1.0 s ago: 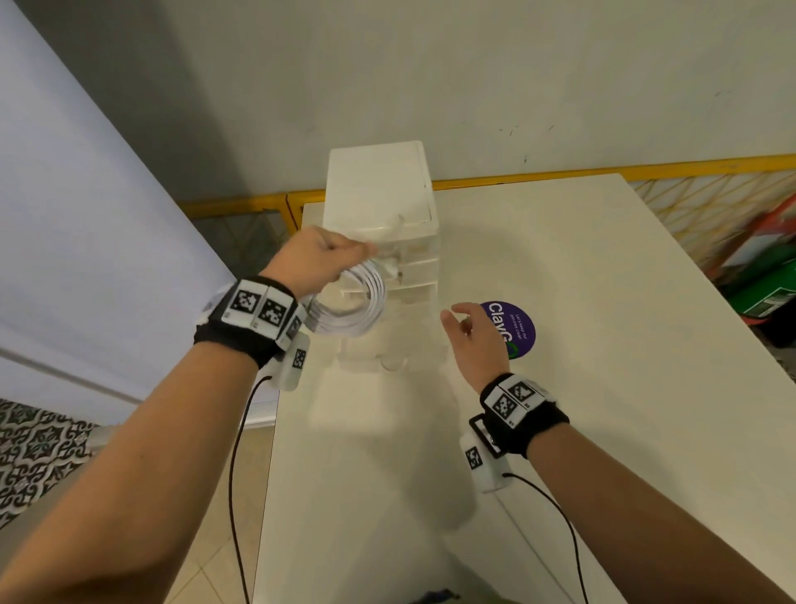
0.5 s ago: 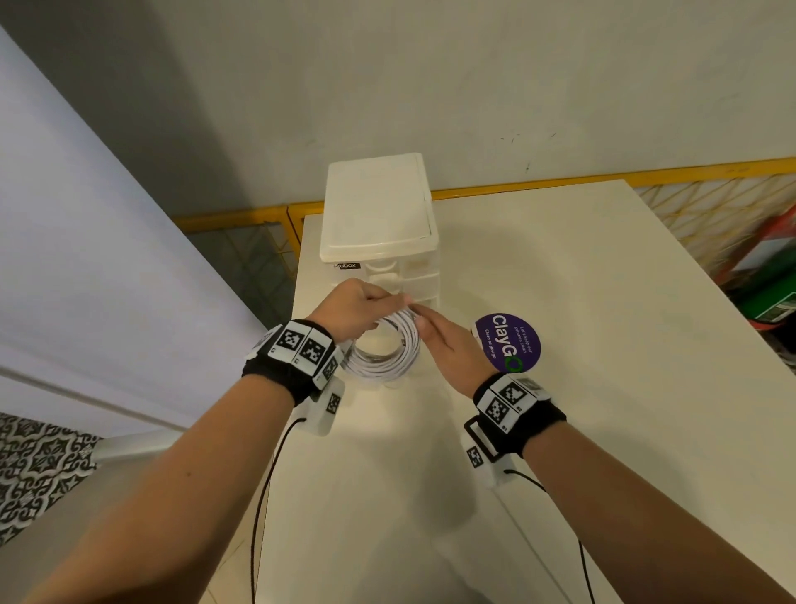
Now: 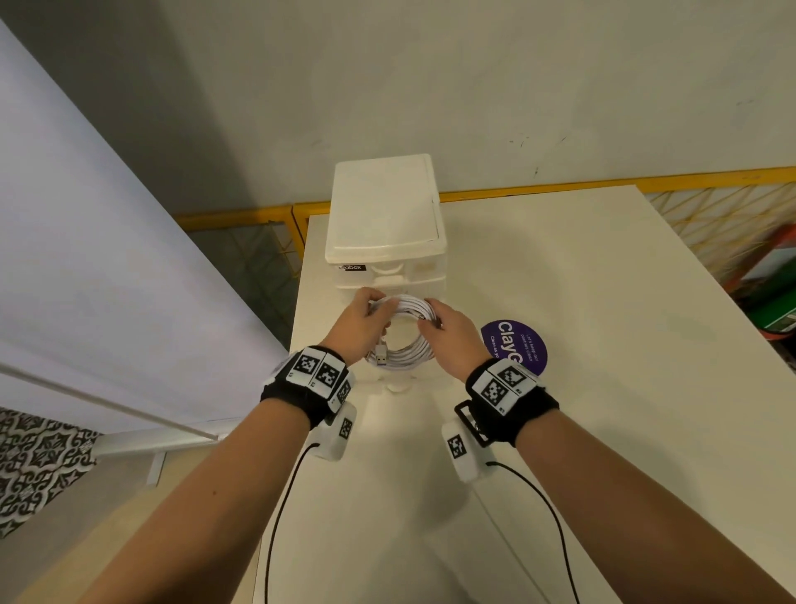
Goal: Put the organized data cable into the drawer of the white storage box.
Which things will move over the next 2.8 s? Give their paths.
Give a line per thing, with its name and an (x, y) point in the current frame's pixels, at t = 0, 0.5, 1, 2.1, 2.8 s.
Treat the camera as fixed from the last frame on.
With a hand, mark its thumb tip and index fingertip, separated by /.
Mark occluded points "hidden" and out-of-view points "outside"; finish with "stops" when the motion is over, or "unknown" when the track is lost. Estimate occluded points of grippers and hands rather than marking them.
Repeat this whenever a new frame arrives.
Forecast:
coiled white data cable: (402, 331) (402, 339) (406, 342) (394, 323) (397, 312)
translucent plastic drawer: (398, 354) (398, 354) (398, 354) (394, 333) (397, 323)
left hand: (396, 296)/(389, 301) (403, 355)/(390, 319) (411, 352)/(391, 317) (358, 237)/(329, 219) (358, 238)/(330, 221)
right hand: (422, 320)/(415, 311) (412, 317)/(424, 319) (423, 344)/(426, 313) (416, 362)/(410, 335) (414, 326)/(460, 281)

